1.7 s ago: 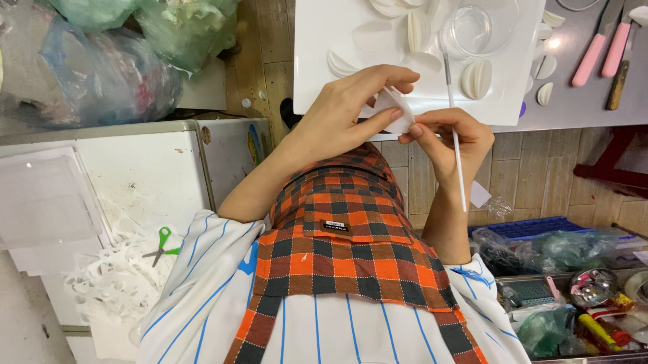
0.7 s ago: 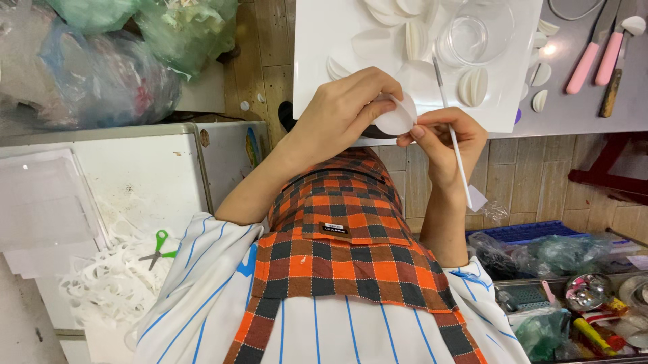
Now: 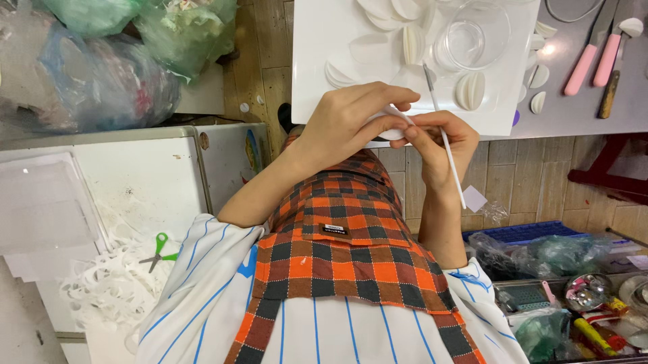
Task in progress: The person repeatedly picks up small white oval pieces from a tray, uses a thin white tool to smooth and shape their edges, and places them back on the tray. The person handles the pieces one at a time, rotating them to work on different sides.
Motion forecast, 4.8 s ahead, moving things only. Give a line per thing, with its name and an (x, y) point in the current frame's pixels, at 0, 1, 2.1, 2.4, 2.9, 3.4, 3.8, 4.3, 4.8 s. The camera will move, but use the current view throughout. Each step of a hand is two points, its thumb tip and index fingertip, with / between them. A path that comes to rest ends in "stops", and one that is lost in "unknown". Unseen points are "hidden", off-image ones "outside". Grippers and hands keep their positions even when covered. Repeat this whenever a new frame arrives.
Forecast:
thin white brush: (444, 136) (449, 139) (455, 139) (470, 147) (450, 149) (534, 12) (566, 82) (504, 169) (515, 188)
layered white paper oval: (396, 123) (401, 135) (405, 136) (393, 133) (383, 133) (351, 127) (362, 126) (387, 150) (371, 120)
left hand: (402, 119)/(410, 93) (381, 122)/(397, 109) (391, 159)/(397, 126) (378, 159)/(378, 115) (362, 141)/(382, 116) (332, 135)/(345, 119) (339, 129)/(356, 120) (358, 147)/(380, 139) (346, 118)/(368, 109)
right hand: (410, 126)/(413, 119) (423, 138)/(420, 132) (413, 136)/(426, 124) (410, 157)/(430, 134) (409, 151)/(422, 127) (506, 16)/(503, 23) (534, 80)/(515, 73) (448, 181)/(434, 149) (445, 148)/(449, 125)

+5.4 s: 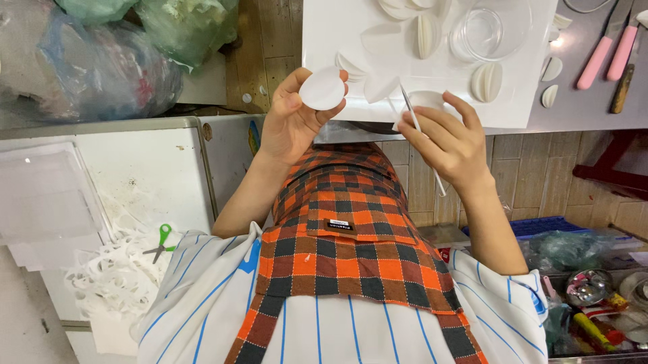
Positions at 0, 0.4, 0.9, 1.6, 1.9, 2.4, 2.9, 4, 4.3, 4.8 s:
thin white brush: (423, 142) (476, 100) (427, 152) (428, 146) (427, 142) (426, 129) (532, 108) (475, 154) (453, 182) (431, 151)
layered white paper oval: (322, 89) (342, 102) (384, 122) (390, 119) (385, 124) (374, 122) (381, 125) (372, 121) (367, 113) (394, 169)
left hand: (299, 96)/(321, 82) (319, 106)/(342, 93) (363, 133)/(375, 109) (368, 127)/(381, 113) (373, 125)/(380, 113) (378, 128)/(375, 118) (376, 124)/(384, 110) (361, 115)/(371, 97) (357, 111)/(368, 93) (387, 164)/(385, 136)
right hand: (405, 129)/(403, 121) (455, 81)/(458, 80) (400, 132)/(397, 136) (397, 130)/(395, 135) (392, 130)/(396, 136) (381, 133)/(395, 115) (474, 76)/(466, 53) (441, 142)/(438, 128) (422, 174)/(415, 159) (393, 160)/(396, 150)

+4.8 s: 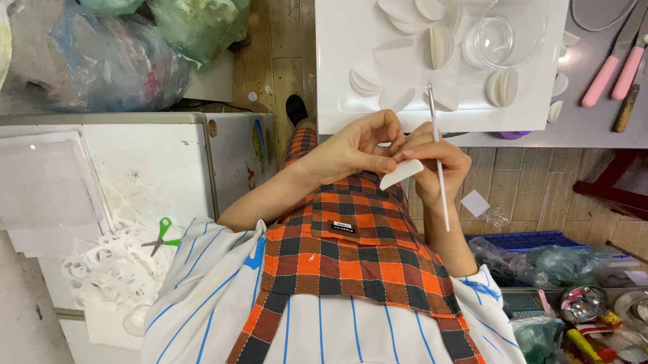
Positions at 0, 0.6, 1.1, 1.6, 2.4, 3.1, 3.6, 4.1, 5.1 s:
thin white brush: (438, 157) (481, 165) (479, 158) (477, 158) (465, 137) (467, 134) (459, 145) (443, 133) (441, 141)
layered white paper oval: (401, 173) (441, 162) (437, 151) (435, 147) (417, 109) (421, 110) (407, 121) (405, 119) (398, 156)
left hand: (395, 168)/(394, 139) (392, 96)/(380, 75) (388, 58)/(394, 40) (385, 53)/(383, 49) (401, 113)/(392, 117) (409, 119)/(407, 105) (405, 119)/(407, 97) (408, 122)/(410, 107) (408, 149)/(415, 129)
right hand: (400, 164)/(404, 154) (452, 164)/(456, 157) (448, 155)/(454, 148) (446, 150)/(453, 145) (427, 112)/(434, 111) (425, 115)/(437, 114) (412, 123)/(426, 122) (397, 128)/(414, 117) (404, 150)/(417, 139)

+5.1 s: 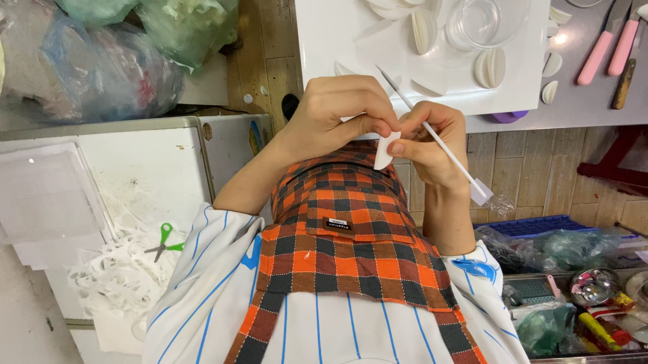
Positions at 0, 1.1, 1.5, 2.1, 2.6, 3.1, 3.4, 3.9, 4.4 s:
thin white brush: (430, 131) (457, 128) (446, 134) (446, 132) (452, 133) (453, 134) (457, 131) (444, 143) (453, 139)
layered white paper oval: (386, 149) (399, 138) (398, 131) (399, 133) (403, 134) (399, 127) (402, 126) (400, 112) (405, 123)
left hand: (394, 141)/(398, 120) (395, 167)/(403, 113) (386, 170)/(398, 112) (385, 172)/(401, 111) (387, 173)/(410, 116) (401, 151)/(410, 103) (401, 147)/(411, 94) (404, 137)/(412, 80) (406, 150)/(420, 86)
right hand: (394, 142)/(406, 130) (411, 151)/(430, 122) (399, 155)/(425, 139) (411, 156)/(430, 138) (415, 159)/(435, 140) (421, 159)/(435, 135) (427, 156)/(433, 137) (411, 153)/(427, 139) (409, 144)/(434, 140)

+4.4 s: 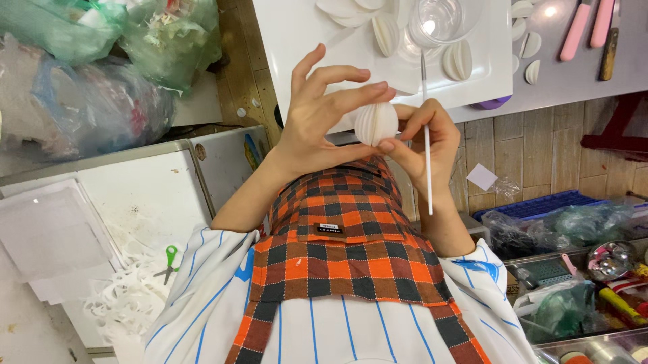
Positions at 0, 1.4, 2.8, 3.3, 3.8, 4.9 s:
thin white brush: (426, 132) (431, 156) (468, 119) (444, 143) (443, 140) (441, 99)
folded white paper oval: hidden (346, 87) (418, 87) (391, 123) (390, 125) (384, 76)
left hand: (381, 149)/(381, 87) (355, 78)/(346, 71) (420, 70)/(431, 42) (349, 34)/(343, 2) outside (373, 60)/(379, 40)
right hand: (383, 143)/(409, 136) (417, 117)/(437, 91) (430, 98)/(443, 93) (408, 121)/(416, 114) (407, 121)/(415, 114) (403, 83)/(412, 75)

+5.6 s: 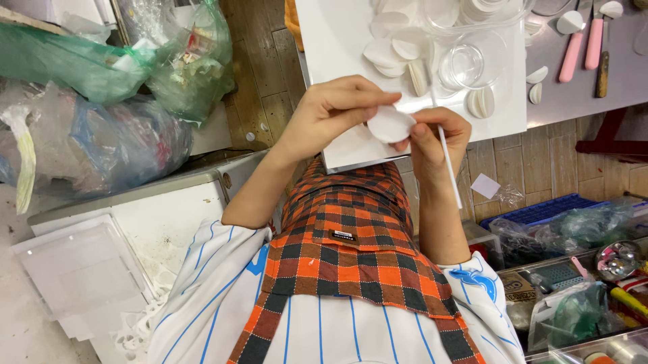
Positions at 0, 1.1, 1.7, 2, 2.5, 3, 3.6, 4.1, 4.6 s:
thin white brush: (443, 140) (457, 168) (457, 155) (448, 152) (562, 56) (568, 67) (504, 159) (509, 181) (369, 160)
folded white paper oval: (391, 124) (395, 134) (408, 146) (400, 140) (366, 137) (367, 134) (395, 145) (373, 108) (320, 90)
left hand: (373, 116)/(392, 96) (382, 157)/(384, 123) (389, 170)/(398, 134) (383, 160)/(394, 130) (346, 140)/(365, 124) (344, 134)/(365, 125) (365, 139)/(390, 133) (350, 109)/(367, 102) (298, 96)/(313, 86)
right hand: (416, 126)/(409, 122) (418, 149)/(436, 128) (383, 179)/(401, 158) (392, 162)/(404, 144) (527, 41)/(518, 52) (530, 51)/(523, 56) (449, 167)/(437, 141) (443, 127)/(440, 121) (354, 157)/(352, 138)

